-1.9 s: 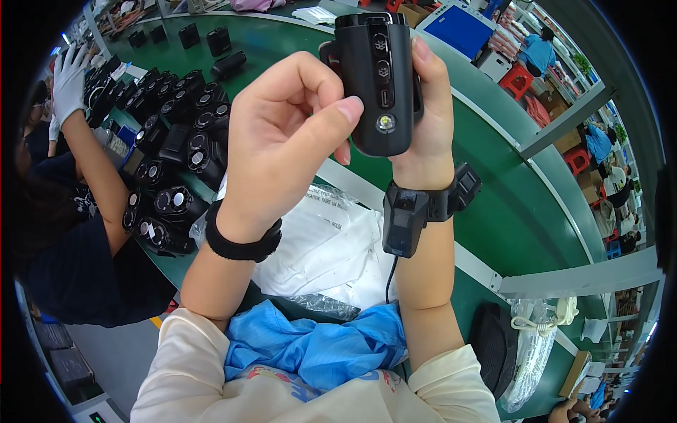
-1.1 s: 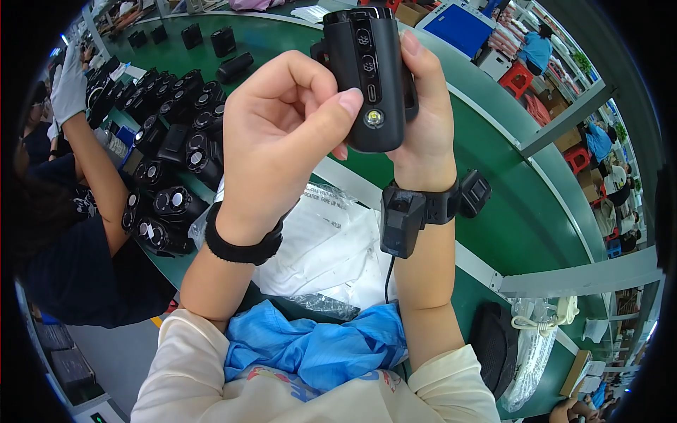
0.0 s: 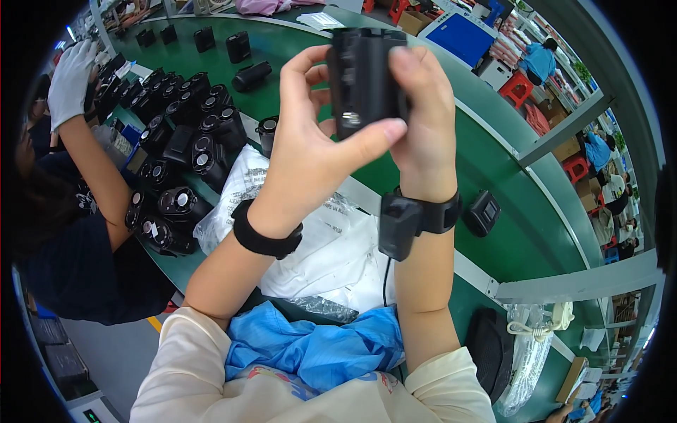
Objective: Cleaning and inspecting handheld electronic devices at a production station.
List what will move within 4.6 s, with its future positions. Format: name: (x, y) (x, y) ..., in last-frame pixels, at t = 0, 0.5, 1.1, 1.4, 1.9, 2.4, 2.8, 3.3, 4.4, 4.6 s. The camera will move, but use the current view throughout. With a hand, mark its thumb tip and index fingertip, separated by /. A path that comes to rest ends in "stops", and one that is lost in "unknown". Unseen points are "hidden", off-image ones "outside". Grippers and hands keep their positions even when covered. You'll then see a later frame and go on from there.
black handheld device: (367, 82) (261, 198) (250, 214) stops
black handheld device: (482, 213) (482, 213) (487, 215) (491, 204) (435, 225) (433, 245) (429, 213) (424, 233) (439, 249) (427, 271)
white protective bag: hidden (406, 279) (406, 279) (406, 279) (397, 282) (389, 280) (389, 275) (375, 282) (449, 246) (445, 254)
left hand: (388, 108)/(342, 59) (283, 220)/(274, 165) (282, 246)/(287, 201) (375, 290)/(400, 270) (372, 254)/(375, 241) (388, 258)/(379, 248) (406, 253)/(404, 247) (400, 257)/(402, 250) (448, 222)/(441, 219) (439, 234)/(439, 228)
right hand: (396, 50)/(393, 75) (487, 149)/(502, 159) (492, 202)/(489, 217) (496, 198)/(486, 198) (442, 229)/(425, 198) (441, 251)/(414, 223) (427, 225)/(426, 191) (417, 263)/(416, 222) (470, 242)/(480, 200) (455, 262)/(471, 221)

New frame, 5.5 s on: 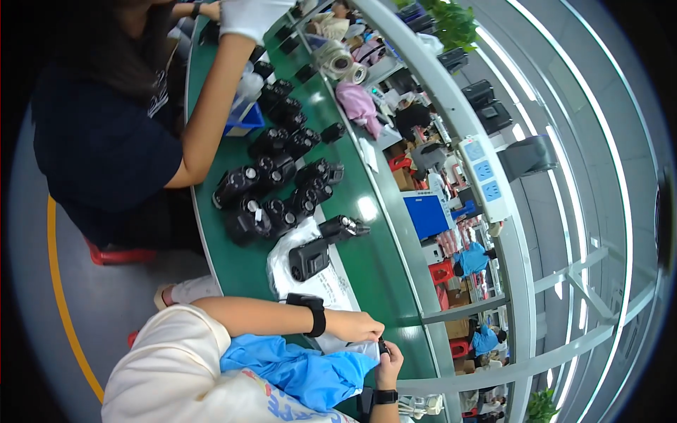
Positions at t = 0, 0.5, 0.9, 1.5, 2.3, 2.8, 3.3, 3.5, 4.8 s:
black handheld device: (382, 347) (382, 358) (369, 354) hidden hidden hidden hidden hidden hidden
black handheld device: (358, 227) (358, 227) (358, 227) (358, 227) (358, 227) (358, 227) (375, 267) (367, 266) (393, 303)
white protective bag: (360, 348) (360, 357) (349, 350) (381, 350) (408, 346) (414, 344) (426, 338) stops
white cleaning cloth: (311, 321) (311, 321) (311, 321) (311, 321) (311, 321) (334, 288) (336, 245) (342, 253) (327, 249)
left hand: (376, 343)/(373, 339) (362, 353)/(358, 352) (359, 340)/(362, 340) (394, 336)/(400, 332) (319, 314)/(334, 303) (341, 274)/(344, 271) (337, 272)/(344, 253) (348, 267)/(354, 255) (342, 323)/(344, 319)
right hand: (376, 352)/(380, 343) (374, 369)/(376, 352) (351, 362)/(369, 344) (390, 349)/(392, 345) (425, 354)/(421, 351) (436, 342)/(448, 344) (373, 265)/(385, 265) (367, 254)/(366, 263) (388, 304)/(380, 292)

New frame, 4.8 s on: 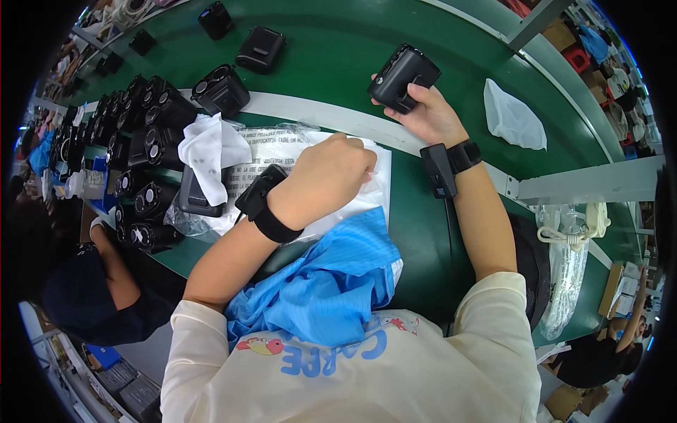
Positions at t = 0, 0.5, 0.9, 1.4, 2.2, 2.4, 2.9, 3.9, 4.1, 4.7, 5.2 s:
black handheld device: (404, 79) (402, 134) (456, 108) (451, 137) (439, 135) (445, 174) (425, 154) (412, 127) (400, 136) hidden hidden
white protective bag: (362, 185) (346, 164) (368, 130) (361, 145) (336, 141) (347, 176) (350, 192) (356, 182) (349, 174) (350, 169) (482, 106)
left hand: (365, 172)/(363, 164) (357, 108)/(344, 108) (352, 123)/(339, 120) (365, 136)/(361, 129) (361, 108)/(350, 78) (387, 142)/(378, 127) (371, 102)/(376, 128) (363, 123)/(370, 124) (362, 123)/(368, 124) (366, 139)/(371, 132) (329, 102)/(333, 103)
right hand: (413, 81)/(392, 69) (436, 128)/(375, 107) (473, 109)/(432, 86) (476, 142)/(418, 84) (446, 161)/(402, 107) (449, 212)/(397, 109) (443, 175)/(394, 119) (402, 174)/(403, 108) (396, 168)/(397, 113) (401, 157)/(403, 137) (500, 91)/(507, 96)

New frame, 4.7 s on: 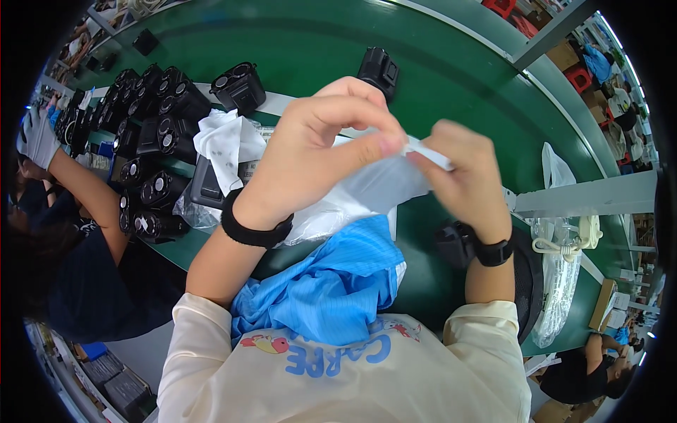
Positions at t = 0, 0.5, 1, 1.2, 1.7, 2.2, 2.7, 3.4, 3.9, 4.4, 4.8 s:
black handheld device: (378, 72) (378, 72) (378, 72) (378, 72) (371, 80) (369, 161) (373, 179) (339, 219) (372, 143) (360, 197) (361, 199)
white protective bag: (386, 178) (487, 123) (496, 123) (504, 136) stops
white protective bag: hidden (360, 187) (360, 187) (360, 187) (361, 182) (348, 188) (339, 182) (348, 169) (338, 129) (348, 153) (329, 162)
left hand: (390, 150)/(393, 143) (345, 110)/(349, 111) (357, 175)/(361, 157) (357, 207)/(364, 181) (357, 195)/(359, 178) (344, 173)/(341, 166) (340, 148)/(328, 146) (355, 168)/(349, 163) (333, 144)/(339, 136) (338, 155)/(334, 167) (344, 150)/(337, 164)
right hand: (412, 167)/(416, 149) (504, 109)/(509, 114) (506, 100)/(520, 95) (430, 96)/(440, 100) (376, 78)/(389, 87) (423, 164)/(390, 128) (423, 193)/(398, 155) (396, 254)/(381, 158) (401, 184)/(386, 144) (382, 243)/(372, 162) (384, 257)/(364, 175)

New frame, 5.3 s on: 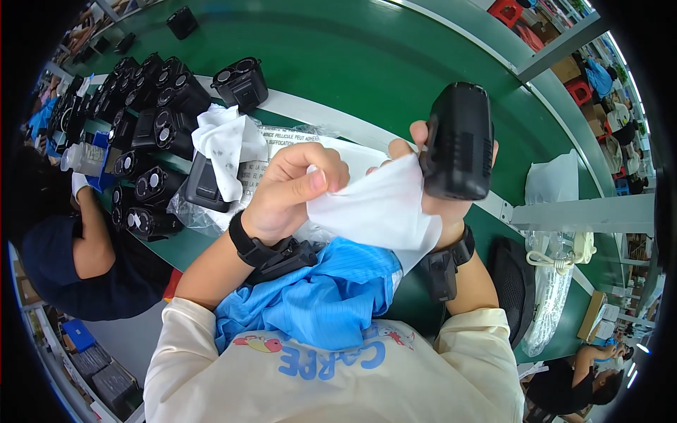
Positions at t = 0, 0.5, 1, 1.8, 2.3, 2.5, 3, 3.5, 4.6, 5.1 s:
black handheld device: (458, 142) (388, 148) (382, 188) hidden hidden hidden hidden hidden hidden hidden
white protective bag: (379, 206) (357, 211) (370, 192) (507, 135) (554, 177) stops
left hand: (314, 170)/(324, 187) (346, 187)/(347, 186) (369, 210)/(367, 199) (405, 38)/(410, 53) outside outside/(271, 5) (371, 26)/(404, 67) outside/(331, 7) outside/(260, 19) (360, 28)/(373, 74)
right hand: (502, 148)/(427, 126) (383, 189)/(389, 119) (376, 215)/(375, 169) (520, 122)/(526, 126) (450, 116)/(460, 92) (323, 197)/(312, 177) (322, 207)/(323, 187) (328, 193)/(345, 195) (344, 202)/(376, 214) (327, 180)/(328, 163)

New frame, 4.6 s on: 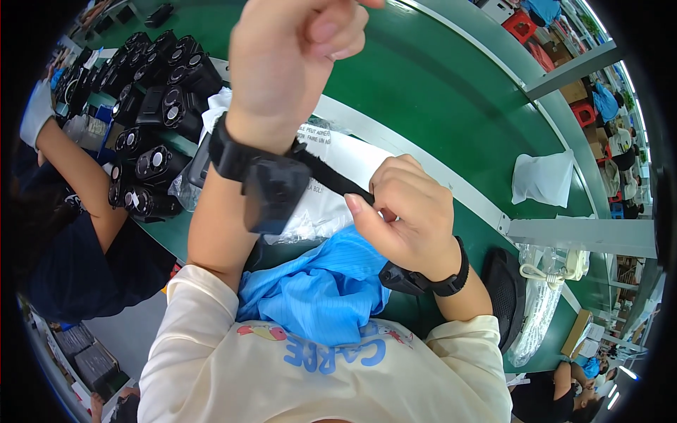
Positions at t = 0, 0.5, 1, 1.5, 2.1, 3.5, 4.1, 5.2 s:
black handheld device: (200, 164) (200, 164) (200, 164) (200, 164) (200, 164) (304, 158) (335, 204) (328, 193)
white cleaning cloth: (217, 109) (217, 109) (217, 109) (217, 109) (217, 109) (370, 137) (366, 136) (357, 161)
left hand: outside/(306, 2) (403, 29)/(415, 77) (423, 46)/(431, 78) (422, 57)/(418, 68) (427, 70)/(434, 97) (310, 181)/(292, 102) (326, 227)/(345, 171) (332, 226)/(344, 170)
right hand: (355, 199)/(387, 214) (339, 176)/(342, 158) (350, 190)/(332, 165) (317, 199)/(316, 160) (292, 247)/(284, 203) (409, 147)/(398, 141) (390, 194)/(374, 182) (352, 207)/(360, 201)

